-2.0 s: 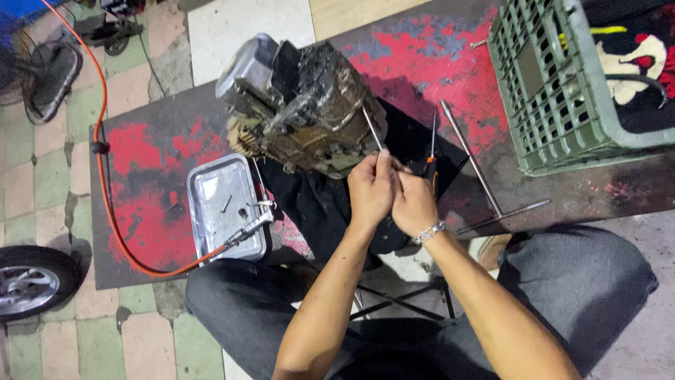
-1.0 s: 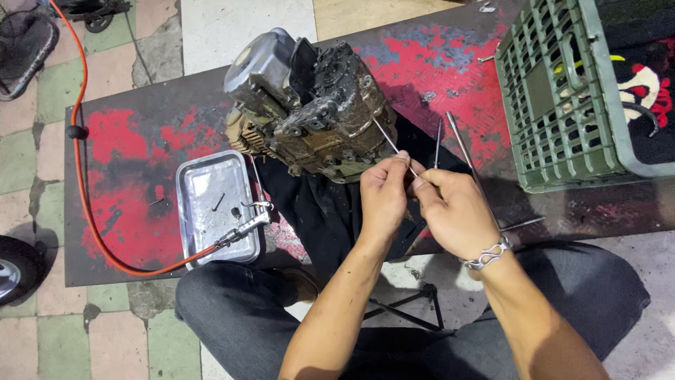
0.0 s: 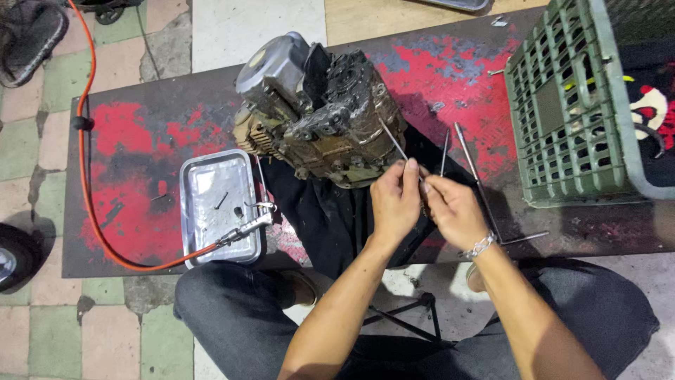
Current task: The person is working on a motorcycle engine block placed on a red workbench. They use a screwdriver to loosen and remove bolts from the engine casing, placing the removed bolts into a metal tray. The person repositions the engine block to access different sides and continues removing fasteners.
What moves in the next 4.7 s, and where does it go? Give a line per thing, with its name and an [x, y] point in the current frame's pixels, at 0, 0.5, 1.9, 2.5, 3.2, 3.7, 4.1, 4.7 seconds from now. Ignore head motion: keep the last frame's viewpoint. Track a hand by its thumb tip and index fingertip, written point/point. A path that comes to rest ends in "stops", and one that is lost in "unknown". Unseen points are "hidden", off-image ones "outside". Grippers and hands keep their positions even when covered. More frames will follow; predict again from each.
yellow-handled screwdriver: [409, 163] [405, 154] [389, 170] [387, 164] [380, 179] [374, 167] [373, 180] [372, 181]
left hand: [413, 158]/[421, 171] [407, 152]/[413, 167] [394, 169]/[398, 186] [390, 162]/[393, 179] [383, 179]/[393, 195] [376, 168]/[385, 183] [374, 181]/[386, 198] [373, 182]/[382, 199]
right hand: [424, 186]/[417, 192] [418, 180]/[414, 190] [399, 199]/[391, 200] [396, 191]/[384, 201] [395, 211]/[389, 204] [387, 196]/[385, 177] [385, 209]/[384, 197] [381, 210]/[378, 194]

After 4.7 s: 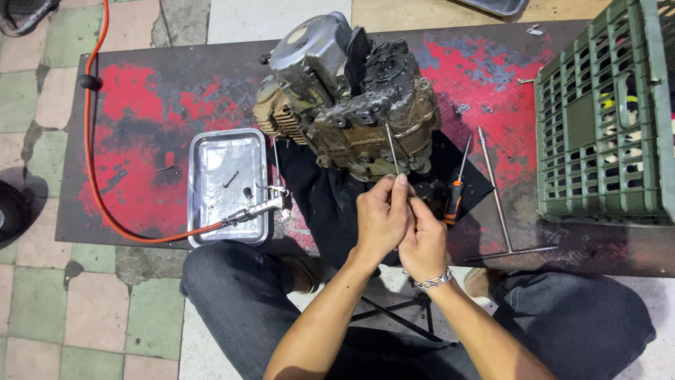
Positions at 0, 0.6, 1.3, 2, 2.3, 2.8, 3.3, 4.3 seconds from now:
yellow-handled screwdriver: [400, 175] [397, 175] [395, 185] [380, 173] [380, 175] [384, 186] [375, 183] [382, 188]
left hand: [403, 176]/[408, 194] [400, 174]/[405, 191] [398, 185]/[404, 200] [379, 172]/[395, 189] [379, 173]/[395, 192] [386, 182]/[399, 202] [375, 181]/[389, 200] [381, 187]/[392, 205]
right hand: [405, 206]/[403, 189] [403, 203]/[399, 189] [403, 215]/[400, 202] [389, 207]/[389, 193] [389, 210]/[389, 195] [394, 214]/[393, 203] [387, 216]/[386, 207] [393, 223]/[388, 210]

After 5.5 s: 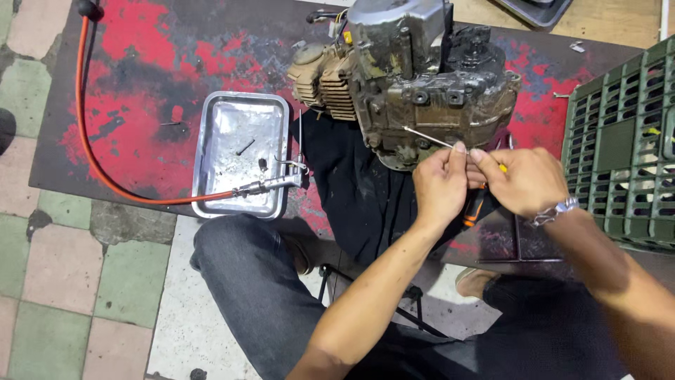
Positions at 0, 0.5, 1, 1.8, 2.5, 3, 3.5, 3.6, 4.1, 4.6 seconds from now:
motorcycle engine block: [409, 82] [433, 100] [431, 114] [398, 131] [440, 136] [425, 122] [442, 134] stops
yellow-handled screwdriver: [456, 149] [565, 90] [569, 88] [461, 225] [519, 214] [482, 196] [506, 216] [482, 238] [455, 254] [430, 249]
left hand: [461, 141]/[476, 158] [393, 89]/[395, 59] [381, 96]/[381, 79] [386, 74]/[385, 68] [464, 85]/[464, 77] [344, 106]/[344, 94] [398, 202]/[395, 200] [425, 234]/[425, 237] [441, 251]/[432, 253] [434, 250]/[430, 262]
right hand: [474, 154]/[480, 163] [548, 101]/[539, 102] [558, 97]/[540, 94] [458, 221]/[451, 221] [515, 209]/[512, 199] [476, 195]/[464, 194] [500, 222]/[500, 211] [476, 247]/[472, 236] [455, 260]/[451, 254] [436, 264]/[427, 272]

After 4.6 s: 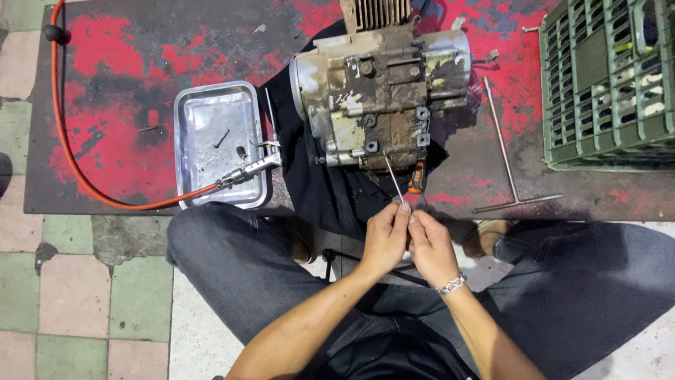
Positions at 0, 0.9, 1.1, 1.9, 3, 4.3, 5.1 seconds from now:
yellow-handled screwdriver: [404, 204] [392, 192] [400, 200] [402, 192] [402, 183] [399, 176] [397, 189]
left hand: [406, 204]/[407, 217] [394, 193]/[393, 206] [401, 203]/[404, 212] [402, 193]/[402, 207] [404, 183]/[403, 200] [401, 177]/[401, 192] [399, 187]/[400, 203]
right hand: [411, 217]/[405, 227] [400, 206]/[390, 206] [404, 216]/[393, 222] [407, 210]/[397, 216] [408, 200]/[397, 206] [405, 193]/[394, 198] [404, 203]/[392, 205]

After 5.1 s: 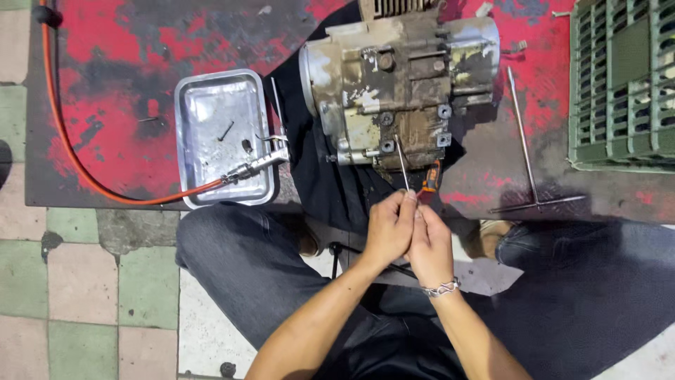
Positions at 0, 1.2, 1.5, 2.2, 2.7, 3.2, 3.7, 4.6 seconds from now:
yellow-handled screwdriver: [409, 192] [404, 169] [401, 177] [381, 189] [372, 203] [419, 201] [427, 195] [427, 160]
left hand: [412, 191]/[411, 207] [405, 169]/[416, 183] [402, 177]/[406, 195] [385, 189]/[380, 206] [377, 192]/[377, 214] [420, 208]/[425, 220] [429, 197]/[434, 211] [425, 148]/[431, 167]
right hand: [415, 207]/[403, 208] [418, 186]/[413, 196] [410, 199]/[402, 209] [385, 208]/[370, 212] [369, 225]/[355, 212] [426, 219]/[415, 213] [433, 210]/[428, 197] [438, 187]/[435, 171]

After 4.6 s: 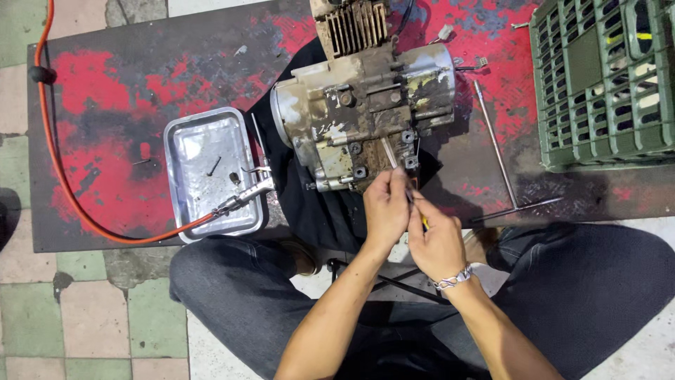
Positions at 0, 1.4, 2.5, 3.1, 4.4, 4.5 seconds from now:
yellow-handled screwdriver: [402, 182] [408, 163] [399, 174] [404, 161] [397, 156] [397, 154]
left hand: [399, 169]/[408, 186] [411, 159]/[405, 175] [401, 167]/[396, 187] [406, 154]/[405, 173] [400, 144]/[396, 162] [398, 142]/[393, 161]
right hand: [413, 207]/[410, 192] [412, 200]/[402, 214] [407, 205]/[395, 209] [413, 194]/[406, 203] [401, 186]/[394, 199] [399, 185]/[391, 197]

